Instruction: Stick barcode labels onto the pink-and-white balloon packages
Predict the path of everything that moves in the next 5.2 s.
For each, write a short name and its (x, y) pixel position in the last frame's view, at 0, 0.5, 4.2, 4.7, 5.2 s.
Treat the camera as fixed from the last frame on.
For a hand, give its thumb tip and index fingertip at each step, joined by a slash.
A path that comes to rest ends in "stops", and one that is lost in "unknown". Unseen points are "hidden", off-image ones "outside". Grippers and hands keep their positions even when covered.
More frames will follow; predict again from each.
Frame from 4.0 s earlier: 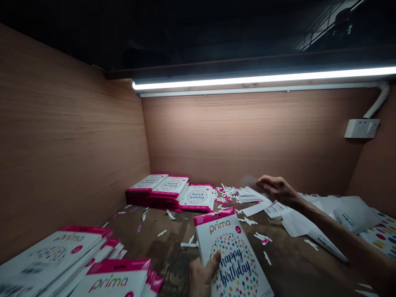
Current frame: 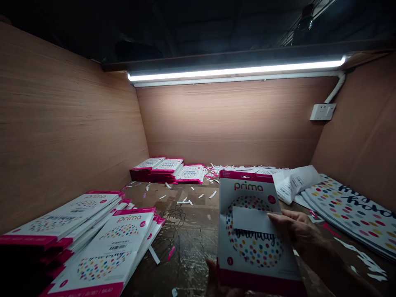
pink-and-white balloon package: (254, 231) (257, 255) hidden (248, 233) (248, 233)
blank white label: (252, 220) (255, 246) hidden hidden hidden
barcode label: hidden hidden outside outside (250, 250)
left hand: (208, 258)/(228, 244) (217, 236)/(218, 248) unknown
right hand: (269, 214)/(261, 215) (272, 242)/(267, 255) outside outside (255, 248)/(256, 255)

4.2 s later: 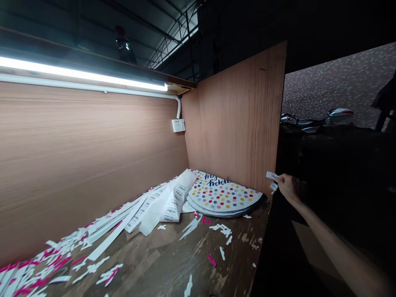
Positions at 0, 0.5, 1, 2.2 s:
barcode label: (273, 177) (254, 195) outside outside
right hand: (278, 178)/(279, 181) (260, 197)/(260, 199) outside outside

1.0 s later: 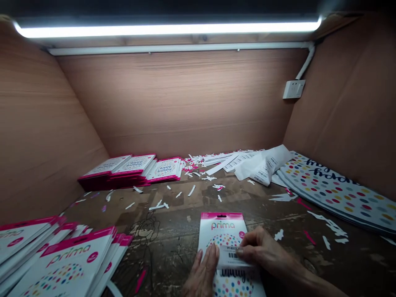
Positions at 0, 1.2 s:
left hand: (208, 276)/(214, 251) (221, 284)/(225, 263)
right hand: (239, 252)/(240, 260) (262, 230)/(260, 226)

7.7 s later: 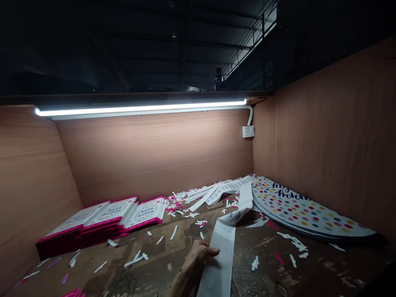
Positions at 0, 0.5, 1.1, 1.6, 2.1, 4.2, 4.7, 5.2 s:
long strip of barcode labels: (210, 220) (211, 211) (216, 236) (225, 226) (226, 246) (181, 161) (191, 203) (203, 249)

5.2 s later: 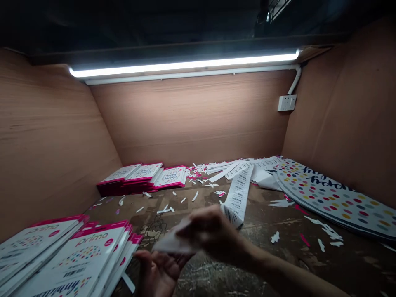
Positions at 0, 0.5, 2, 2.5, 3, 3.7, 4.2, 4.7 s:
long strip of barcode labels: (228, 213) (234, 190) (255, 217) (255, 217) (256, 217) (252, 210) stops
barcode label: hidden hidden (261, 233) (261, 235) (262, 238) outside outside hidden
barcode label: hidden hidden (262, 242) (263, 243) (263, 246) (259, 233) stops
right hand: (180, 236)/(180, 241) (237, 178)/(232, 177) (270, 232)/(264, 222) (266, 228)/(258, 225) (269, 234)/(259, 233) outside outside (370, 244)/(369, 234)

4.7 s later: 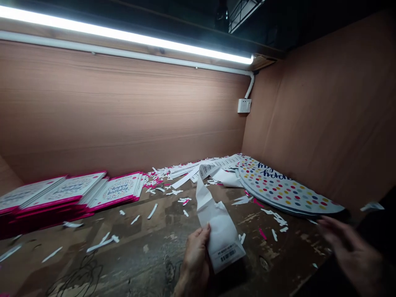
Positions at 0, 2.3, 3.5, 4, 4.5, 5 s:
barcode label: (226, 253) (322, 257) (337, 257) stops
left hand: (214, 225)/(215, 226) (212, 224)/(212, 223) (207, 220)/(210, 221) (212, 225)/(216, 228) (214, 227)/(220, 230) (214, 228)/(221, 233)
right hand: (310, 234)/(308, 222) (322, 252)/(322, 255) (282, 250)/(279, 235) (228, 240)/(224, 229) (225, 243)/(220, 247) (226, 246)/(218, 246)

